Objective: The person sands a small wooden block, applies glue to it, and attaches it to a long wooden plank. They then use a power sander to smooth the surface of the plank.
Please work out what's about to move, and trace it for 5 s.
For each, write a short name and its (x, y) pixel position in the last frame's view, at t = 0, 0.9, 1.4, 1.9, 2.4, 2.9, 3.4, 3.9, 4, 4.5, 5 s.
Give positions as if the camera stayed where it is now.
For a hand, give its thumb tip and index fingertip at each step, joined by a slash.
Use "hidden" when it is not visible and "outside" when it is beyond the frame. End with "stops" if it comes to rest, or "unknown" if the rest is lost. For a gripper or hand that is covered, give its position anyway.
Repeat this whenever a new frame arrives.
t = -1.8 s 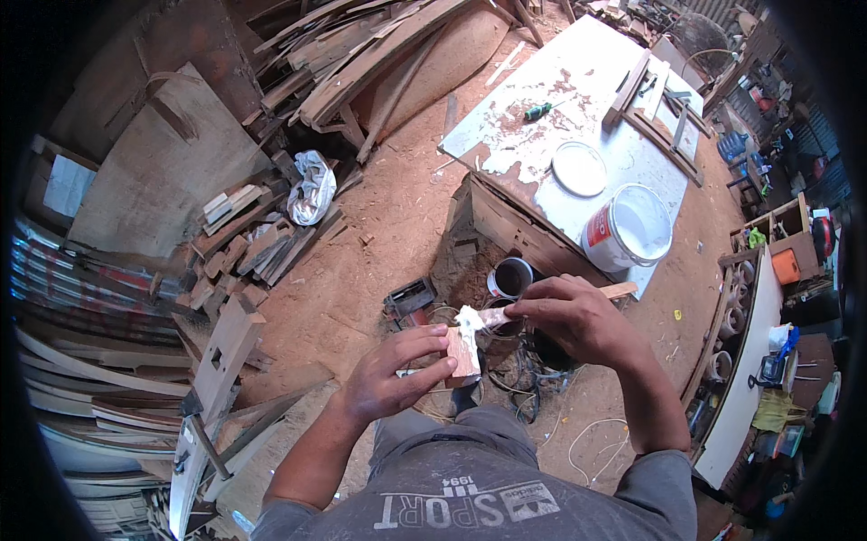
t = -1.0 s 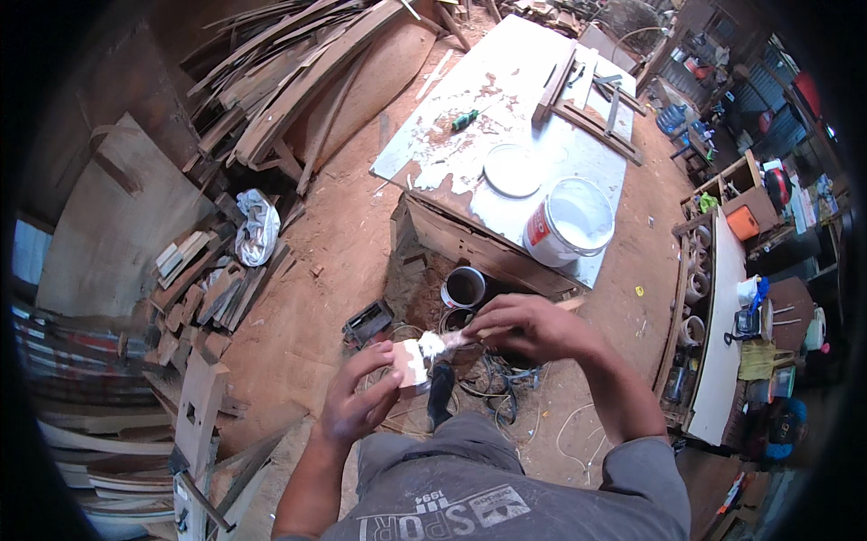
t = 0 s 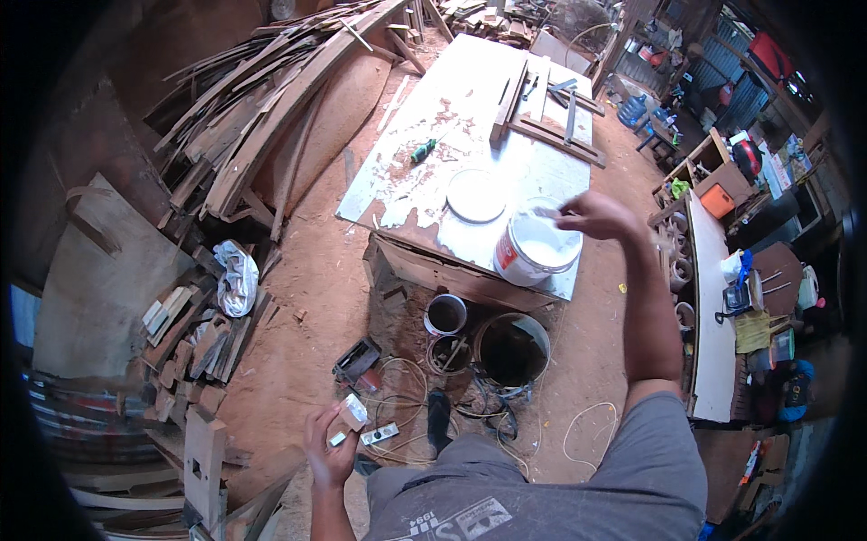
small wooden block: (352, 413) (323, 443) (329, 434) (333, 441) (310, 477) outside outside (182, 480) (186, 470) (192, 469) (194, 469)
flat wooden glue stick: (576, 218) (488, 196) (599, 235) (590, 231) (550, 207) (539, 251) stops
white bucket lid: (475, 195) (457, 210) (556, 228) stops
wooden-handled hatchet: (207, 537) (207, 537) (207, 537) (207, 537) (207, 537) (207, 537) (204, 532) (289, 505) (309, 505) (321, 497) (290, 501)
left hand: (355, 431)/(338, 410) (332, 456)/(309, 443) (332, 449)/(314, 432) (340, 454)/(319, 439) (335, 473)/(309, 460) outside outside (203, 476)/(186, 458) (207, 468)/(191, 449) (212, 467)/(197, 447) (212, 465)/(201, 447)
right hand: (550, 231)/(555, 225) (481, 203)/(489, 208) (588, 230)/(592, 239) (585, 230)/(595, 228) (549, 203)/(559, 188) (299, 467)/(301, 458) (226, 539)/(239, 539) (319, 519)/(327, 502) (334, 515)/(345, 502) (346, 508)/(360, 498) (321, 515)/(333, 503)

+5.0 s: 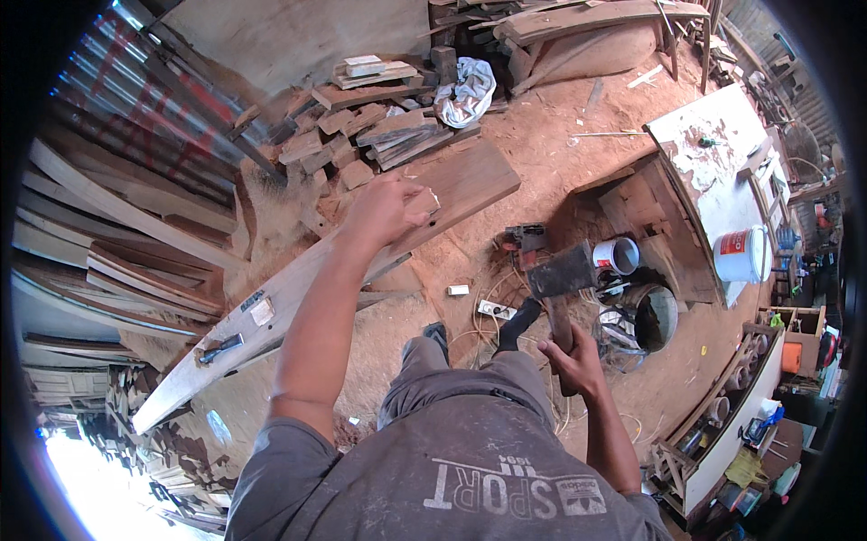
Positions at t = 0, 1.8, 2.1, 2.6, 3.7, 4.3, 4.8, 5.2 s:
wooden-handled hatchet: (561, 306) (452, 188) (449, 142) (438, 147) (533, 163) (539, 185) (472, 184) (497, 171)
left hand: (425, 217)/(419, 190) (430, 249)/(394, 203) (420, 250)/(382, 198) (414, 253)/(380, 199) (234, 346)/(221, 359) (234, 335)/(215, 351) (418, 255)/(379, 199) (413, 254)/(379, 202)
right hand: (539, 343)/(549, 336) (454, 213)/(476, 200) (446, 180)/(469, 172) (426, 192)/(458, 182) (513, 193)/(516, 213) (516, 218)/(520, 231) (454, 211)/(478, 200) (464, 209)/(491, 199)

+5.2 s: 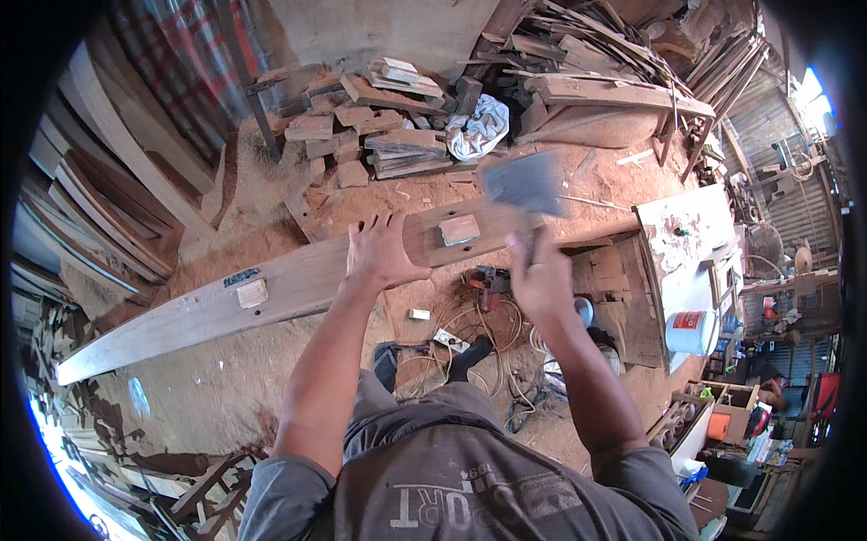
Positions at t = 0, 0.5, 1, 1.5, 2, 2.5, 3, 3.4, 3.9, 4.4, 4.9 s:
wooden-handled hatchet: (526, 219) (476, 235) (485, 208) (481, 243) (568, 352) (673, 301) (662, 296) stops
dark metal chisel: (417, 353) (417, 353) (417, 353) (417, 353) (417, 353) (417, 353) (417, 353) (417, 353) (411, 369) (398, 374) (644, 287)
left hand: (426, 275)/(402, 213) (423, 269)/(402, 209) (417, 270)/(395, 209) (423, 270)/(400, 209) (392, 273)/(373, 208) (406, 421)/(375, 407) (392, 436)/(379, 424) (382, 420)/(376, 413) (389, 423)/(379, 414) (381, 420)/(372, 407) (391, 427)/(384, 421)
right hand: (503, 248)/(521, 243) (482, 253)/(503, 249) (481, 239)/(500, 236) (488, 260)/(501, 262) (548, 355)/(544, 363) (653, 285)/(647, 291) (426, 375)/(425, 369) (406, 370)/(406, 367) (426, 390)/(425, 388) (397, 383)/(396, 375) (636, 294)/(637, 295)

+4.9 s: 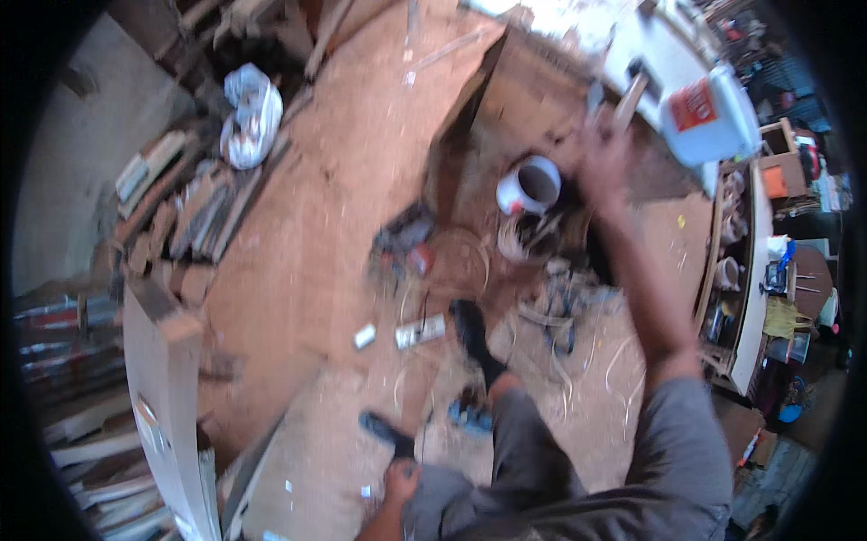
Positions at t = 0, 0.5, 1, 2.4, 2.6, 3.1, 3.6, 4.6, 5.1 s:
blue electric planer: (471, 413) (471, 413) (471, 414) hidden outside outside hidden hidden hidden
left hand: (420, 468)/(413, 462) (411, 481)/(396, 469) (400, 481)/(384, 468) (207, 533)/outside (203, 524)/(228, 540) (152, 476)/(150, 473) (200, 518)/(228, 534) (201, 520)/(226, 535) (201, 523)/outside
right hand: (589, 125)/(594, 124) (461, 368)/(468, 363) (478, 388)/(480, 382) (155, 518)/(167, 502) (161, 513)/(169, 491) (163, 509)/(168, 479) (162, 520)/(169, 508) (159, 519)/(165, 503) (163, 525)/(170, 508)

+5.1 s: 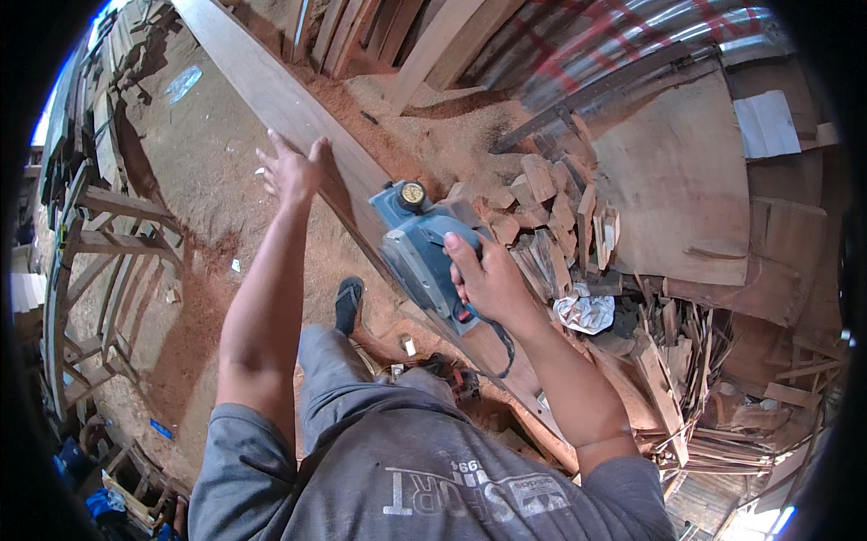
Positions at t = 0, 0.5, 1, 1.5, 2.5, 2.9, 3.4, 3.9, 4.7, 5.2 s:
blue electric planer: (432, 254) (445, 267) (430, 259) (439, 264) (467, 309) (455, 289) (467, 315) (471, 315) (509, 340) (462, 307)
left hand: (332, 139)/(288, 126) (430, 225)/(421, 191) (325, 135)/(270, 143) (332, 133)/(280, 140) stops
right hand: (459, 258)/(459, 270) (462, 256)/(462, 275) (460, 262)/(457, 267) (467, 271)/(468, 282) (488, 322)/(485, 317) (479, 305)/(480, 307) (486, 324)/(487, 318) (490, 327)/(488, 319) (540, 354)/(529, 354) (487, 326)/(495, 313)

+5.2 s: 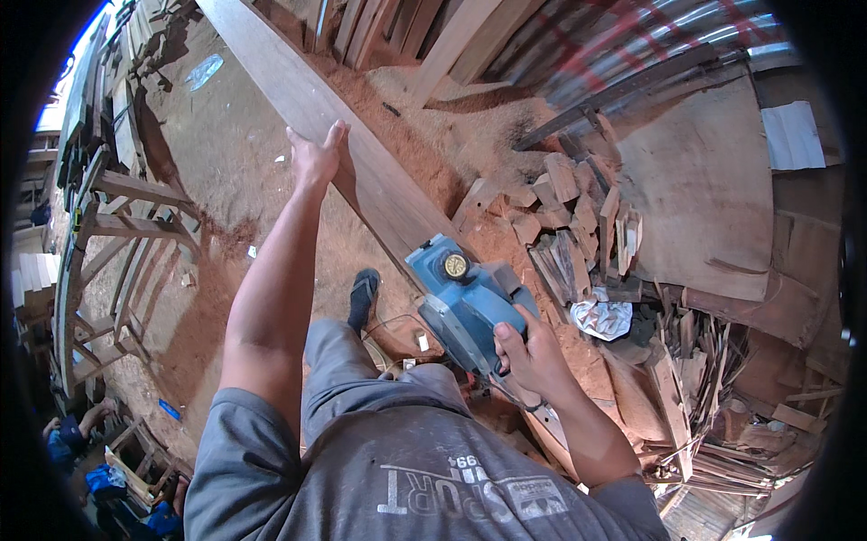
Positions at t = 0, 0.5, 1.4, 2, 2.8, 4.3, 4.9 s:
blue electric planer: (469, 306) (438, 263) (489, 340) (459, 292) (413, 169) (564, 413) (570, 443)
left hand: (341, 123)/(285, 131) (342, 123)/(286, 131) (412, 254)/(376, 228) (438, 268)/(445, 225) (335, 136)/(323, 114) (421, 242)/(372, 226) (429, 230)/(361, 221)
right hand: (494, 326)/(504, 313) (453, 253)/(461, 263) (518, 358)/(517, 346) (473, 299)/(478, 301) (463, 127)/(436, 161) (585, 428)/(577, 413) (581, 463)/(579, 443)

